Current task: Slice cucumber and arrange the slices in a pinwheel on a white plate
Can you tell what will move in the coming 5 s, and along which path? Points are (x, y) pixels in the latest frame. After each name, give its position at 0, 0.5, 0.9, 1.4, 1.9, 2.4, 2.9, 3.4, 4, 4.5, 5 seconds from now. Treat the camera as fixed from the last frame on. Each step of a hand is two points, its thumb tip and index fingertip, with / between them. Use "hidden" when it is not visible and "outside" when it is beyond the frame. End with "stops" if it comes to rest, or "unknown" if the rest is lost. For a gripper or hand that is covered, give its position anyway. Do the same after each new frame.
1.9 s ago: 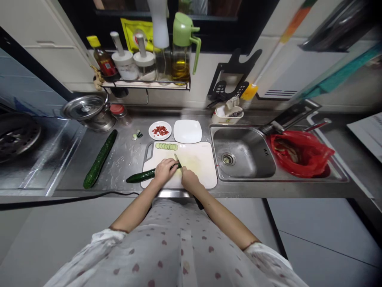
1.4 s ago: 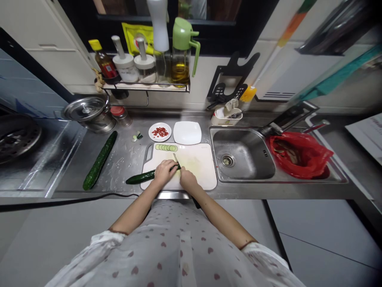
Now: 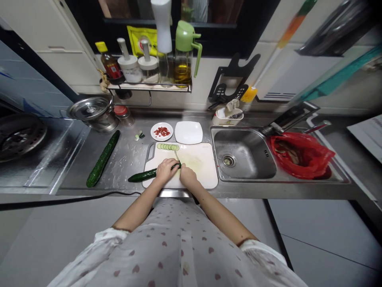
kitchen knife with black handle: (181, 166) (183, 170) (183, 170) (180, 165) (183, 169) (190, 176) (196, 173) (196, 174) (201, 172) (202, 173) (204, 170)
round cucumber slice: hidden hidden hidden hidden hidden hidden (187, 165) (187, 164) (178, 150) stops
left hand: (178, 165)/(180, 163) (178, 166)/(180, 164) (178, 165)/(180, 163) (178, 165)/(180, 163) (178, 165)/(180, 163) (178, 164)/(179, 162) (184, 162)/(184, 157) (185, 161)/(185, 160) (176, 149)/(177, 149) (177, 146)/(177, 147) (178, 150)/(178, 149)
right hand: (184, 172)/(182, 168) (187, 179)/(184, 174) (187, 179)/(185, 175) (183, 171)/(181, 167) (187, 178)/(185, 174) (195, 181)/(192, 178) (199, 174)/(194, 168) (199, 175)/(196, 169) (205, 178)/(202, 173) (206, 178)/(203, 173) (205, 172)/(204, 169)

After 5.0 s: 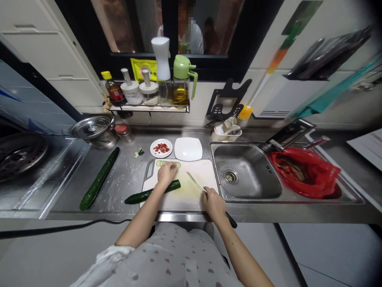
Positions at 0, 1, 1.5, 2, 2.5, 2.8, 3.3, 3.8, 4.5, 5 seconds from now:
cucumber with a cut end: (151, 193) (153, 190) (130, 180) (127, 181) (128, 182) (129, 181) (127, 185) stops
round cucumber slice: (178, 165) (177, 165) (177, 165) (177, 165) (177, 165) (177, 165) (177, 165) (178, 165) (176, 170) (176, 181)
left hand: (176, 168)/(176, 167) (159, 192)/(160, 182) (138, 176)/(133, 170) (135, 176)/(129, 171) (136, 177)/(130, 171) (138, 177)/(131, 171) (146, 173)/(141, 167) (177, 167)/(175, 162) (174, 168)/(176, 167) (174, 181)/(178, 183)

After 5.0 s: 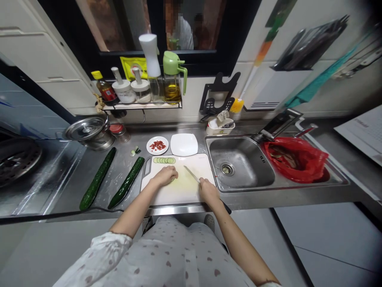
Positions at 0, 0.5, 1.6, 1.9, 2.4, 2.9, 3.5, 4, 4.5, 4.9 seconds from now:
kitchen knife with black handle: (198, 181) (197, 182) (184, 187) (183, 187) (182, 187) (181, 185) (180, 184) (180, 183) (180, 181) (181, 179)
left hand: (172, 176)/(176, 178) (172, 180)/(171, 175) (169, 176)/(168, 172) stops
right hand: (202, 184)/(200, 183) (201, 184)/(200, 184) (191, 193)/(186, 190) (190, 193)/(186, 191) (190, 193)/(185, 190) (187, 191)/(182, 186) (186, 190)/(181, 186) (186, 187)/(181, 185) (187, 183)/(183, 181) (188, 181)/(184, 180)

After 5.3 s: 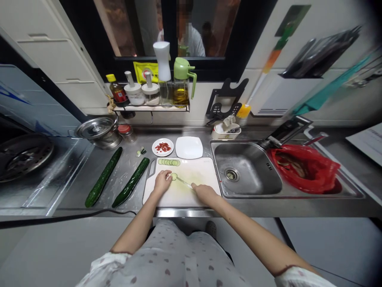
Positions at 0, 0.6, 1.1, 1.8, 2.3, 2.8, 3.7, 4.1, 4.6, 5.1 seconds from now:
round cucumber slice: (174, 177) (174, 176) (174, 177) (161, 169) stops
round cucumber slice: (177, 163) (177, 163) (177, 163) (177, 163) (177, 163) (177, 162) (175, 176) stops
left hand: (170, 176)/(171, 173) (172, 177)/(173, 174) (172, 176)/(171, 175) (158, 169)/(159, 168) (174, 164)/(175, 161) (178, 162)/(179, 161) (171, 175)/(171, 175) stops
right hand: (199, 190)/(193, 188) (203, 192)/(200, 188) (200, 189)/(199, 186) (201, 189)/(199, 186) (200, 190)/(198, 185) (201, 191)/(199, 186) (199, 195)/(195, 191) (194, 199)/(190, 195) (194, 200)/(190, 195) (192, 195)/(187, 191)

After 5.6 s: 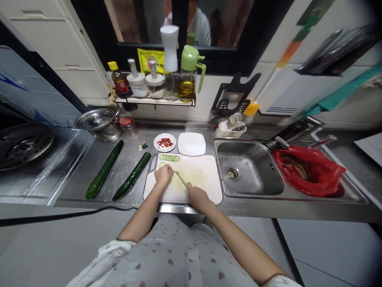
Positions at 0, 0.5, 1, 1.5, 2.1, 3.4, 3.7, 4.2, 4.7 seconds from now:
kitchen knife with black handle: (186, 186) (186, 185) (186, 182) (194, 190) (202, 182) stops
round cucumber slice: (177, 174) (176, 174) (176, 174) (177, 174) (177, 173) (162, 165) hidden hidden hidden
round cucumber slice: (177, 159) (177, 159) (177, 159) (177, 159) (177, 159) (177, 159) (177, 159) (177, 159) (177, 167)
left hand: (173, 170)/(171, 171) (173, 170)/(171, 171) (173, 170)/(171, 171) (173, 171)/(173, 170) (174, 172)/(174, 173) (159, 167)/(160, 167) (167, 164)/(167, 162) (176, 160)/(176, 157) (176, 166)/(178, 165)
right hand: (193, 193)/(188, 188) (193, 191)/(188, 187) (193, 187)/(189, 185) (201, 197)/(197, 193) (206, 188)/(204, 184) stops

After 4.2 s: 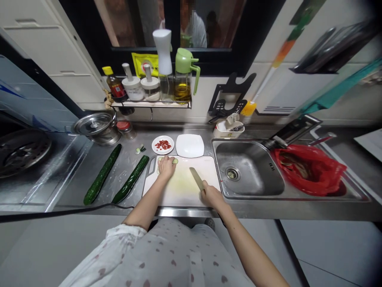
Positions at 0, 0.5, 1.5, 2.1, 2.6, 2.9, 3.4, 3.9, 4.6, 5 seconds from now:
kitchen knife with black handle: (200, 184) (200, 184) (199, 184) (189, 193) (189, 192) (188, 192) (188, 191) (186, 189) (185, 187) (185, 185)
round cucumber slice: (175, 161) (175, 170) (175, 176) stops
left hand: (175, 163)/(175, 159) (174, 168)/(177, 167) (175, 180)/(175, 172) (175, 178)/(174, 174) stops
right hand: (204, 191)/(202, 186) (204, 191)/(202, 186) (204, 191)/(202, 187) (196, 199)/(192, 195) (196, 200)/(191, 195) (196, 201)/(191, 195) (195, 200)/(190, 194) (192, 196)/(187, 191) (191, 194)/(186, 189) (192, 190)/(187, 186)

